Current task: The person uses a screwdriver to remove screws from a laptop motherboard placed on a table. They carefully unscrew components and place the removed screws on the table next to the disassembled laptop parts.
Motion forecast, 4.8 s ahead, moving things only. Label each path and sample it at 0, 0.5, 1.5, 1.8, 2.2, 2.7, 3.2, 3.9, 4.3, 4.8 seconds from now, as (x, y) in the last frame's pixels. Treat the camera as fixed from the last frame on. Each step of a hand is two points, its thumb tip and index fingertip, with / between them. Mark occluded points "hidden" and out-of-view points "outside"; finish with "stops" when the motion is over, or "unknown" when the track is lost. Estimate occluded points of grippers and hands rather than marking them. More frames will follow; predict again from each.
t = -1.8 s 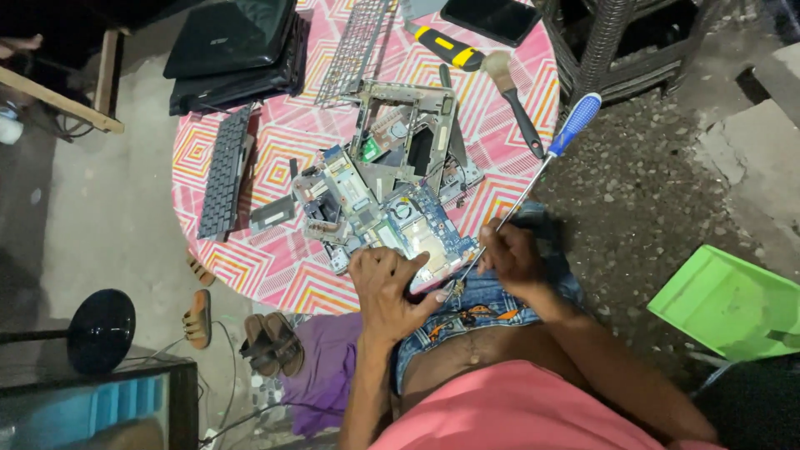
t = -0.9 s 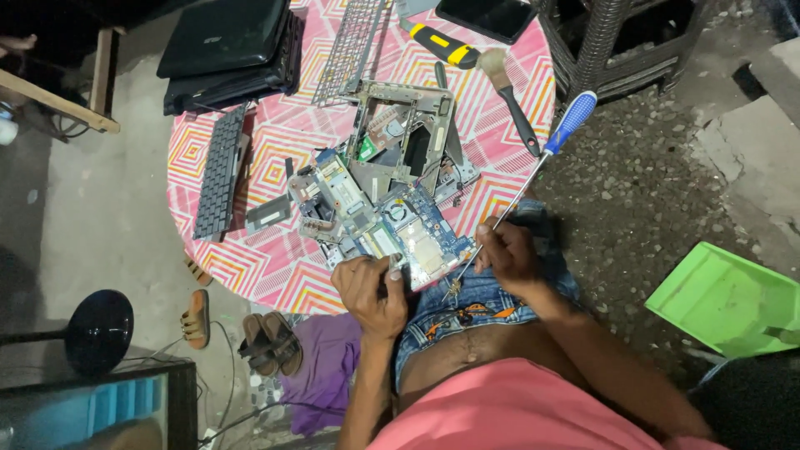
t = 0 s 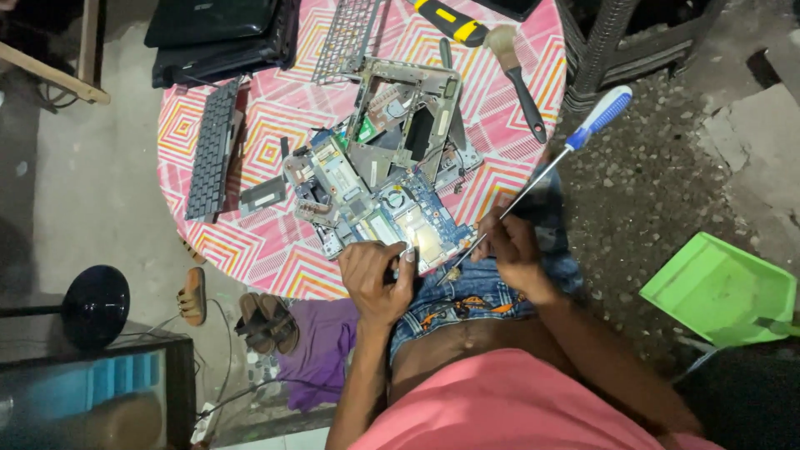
long screwdriver with blue and white handle: (546, 171) (546, 173) (545, 172) (544, 172) (545, 172) (546, 175) (559, 187) (566, 205) (556, 200) (551, 198)
left hand: (407, 251)/(404, 250) (409, 251)/(404, 251) (410, 250)/(405, 251) (411, 251)/(405, 251) (411, 251)/(405, 251) (411, 251)/(406, 251) (426, 296)/(415, 280) (423, 304)/(429, 326) (433, 315)/(445, 329) (436, 318)/(450, 328)
right hand: (482, 219)/(480, 250) (481, 220)/(482, 247) (490, 216)/(488, 237) (490, 214)/(488, 238) (490, 215)/(488, 238) (489, 217)/(484, 240) (493, 225)/(488, 259) (488, 268)/(476, 273) (488, 264)/(484, 286) (485, 263)/(484, 285)

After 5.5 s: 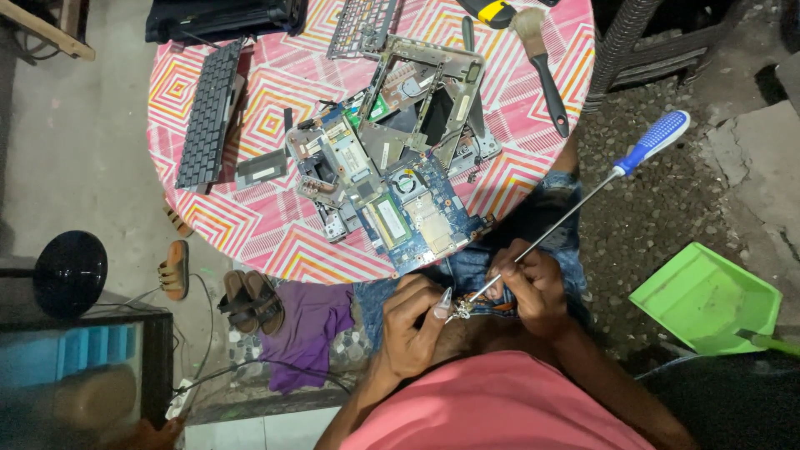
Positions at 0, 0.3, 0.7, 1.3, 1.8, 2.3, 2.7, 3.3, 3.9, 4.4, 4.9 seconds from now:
long screwdriver with blue and white handle: (582, 200) (604, 214) (614, 225) (639, 235) (633, 229) (625, 242) (606, 255) (662, 271) (675, 276) (670, 278) (658, 257)
left hand: (443, 305)/(445, 313) (443, 306)/(449, 302) (444, 307)/(450, 301) (456, 304)/(455, 303) (468, 313)/(459, 310) (461, 303)/(455, 307) (440, 294)/(442, 296) (428, 299)/(426, 288) (426, 297)/(428, 279) (426, 292)/(428, 277) (413, 291)/(421, 270)
right hand: (503, 263)/(500, 286) (503, 269)/(498, 288) (509, 275)/(496, 291) (505, 281)/(492, 294) (506, 285)/(493, 292) (497, 292)/(487, 298) (481, 311)/(471, 313) (524, 297)/(507, 302) (535, 289)/(518, 292) (525, 291)/(505, 291) (524, 271)/(509, 276)

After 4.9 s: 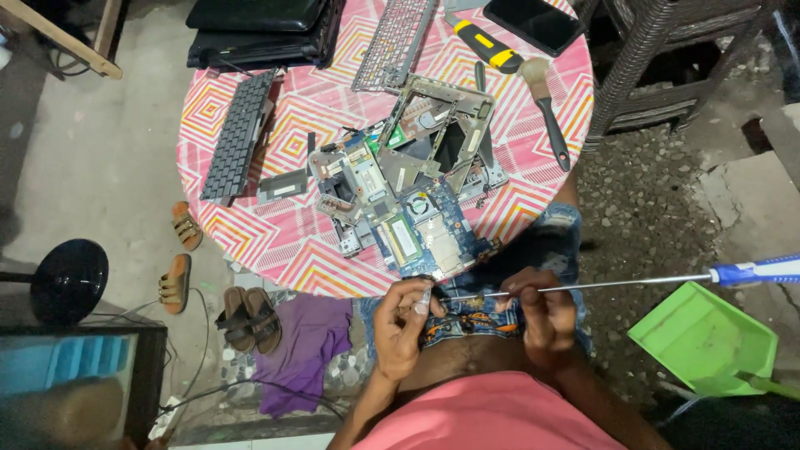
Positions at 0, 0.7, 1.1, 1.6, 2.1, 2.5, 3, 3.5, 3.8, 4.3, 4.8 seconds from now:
long screwdriver with blue and white handle: (650, 281) (627, 274) (631, 249) (604, 202) (577, 153) (525, 134) (508, 136) (511, 139) (509, 145) (506, 128) (462, 156)
left hand: (423, 304)/(431, 286) (396, 314)/(402, 306) (376, 245)/(358, 249) (352, 246)/(355, 246) (351, 242)/(361, 247) (373, 246)/(384, 236) (382, 247)/(378, 245) (378, 248)/(374, 242) (378, 248)/(374, 241) (367, 257)/(364, 234) (398, 219)/(389, 213)
right hand: (528, 290)/(513, 295) (515, 286)/(506, 290) (511, 265)/(503, 268) (486, 247)/(479, 252) (468, 208)/(465, 220) (431, 212)/(436, 221) (426, 214)/(431, 222) (428, 214)/(431, 223) (424, 215)/(429, 224) (419, 219)/(427, 226) (431, 219)/(442, 232)

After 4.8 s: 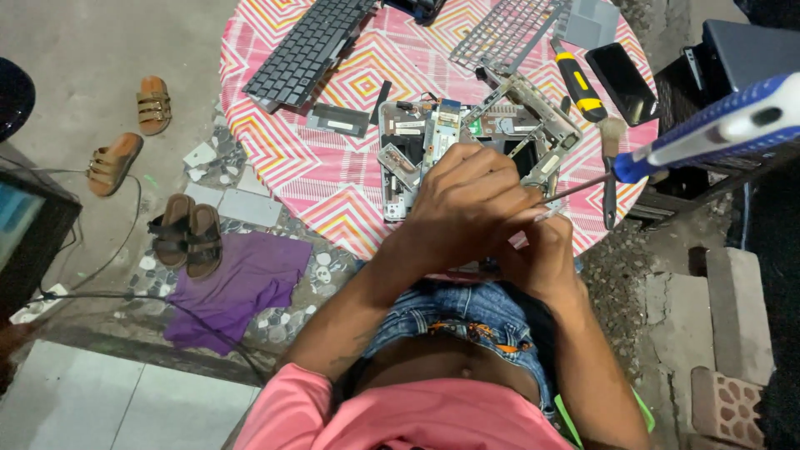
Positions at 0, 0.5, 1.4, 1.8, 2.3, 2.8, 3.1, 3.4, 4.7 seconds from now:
long screwdriver with blue and white handle: (606, 177) (599, 177) (599, 192) (591, 184) (578, 171) (600, 190) (592, 196) (593, 184) (610, 215)
left hand: (554, 211)/(529, 201) (539, 214)/(527, 206) (528, 221)/(511, 217) (527, 218)/(511, 215) (522, 218)/(517, 203) (523, 223)/(518, 221) (523, 225)/(515, 218) (526, 232)/(515, 214) (463, 286)/(469, 218)
right hand: (506, 220)/(510, 237) (503, 224)/(504, 233) (504, 224)/(506, 237) (496, 219)/(502, 237) (495, 215)/(499, 234) (489, 227)/(504, 238) (491, 225)/(504, 241) (498, 225)/(495, 237) (769, 227)/(783, 165)

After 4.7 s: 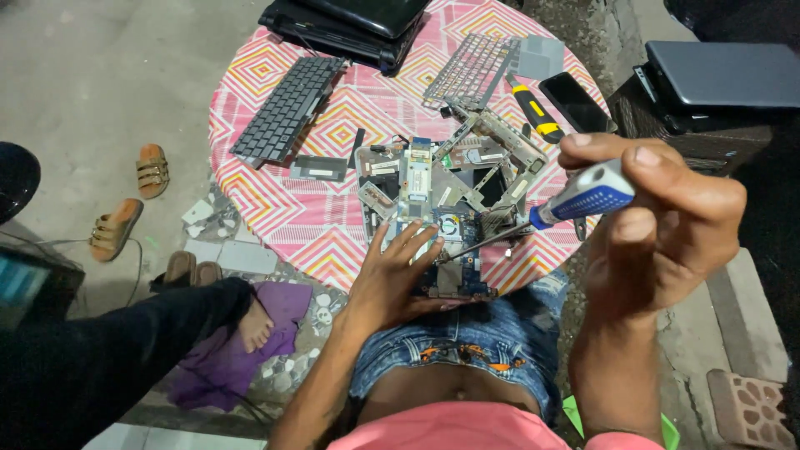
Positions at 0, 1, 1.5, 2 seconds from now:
long screwdriver with blue and white handle: (525, 226) (630, 347) (620, 375) (613, 397)
right hand: (634, 222)/(646, 171) outside unknown

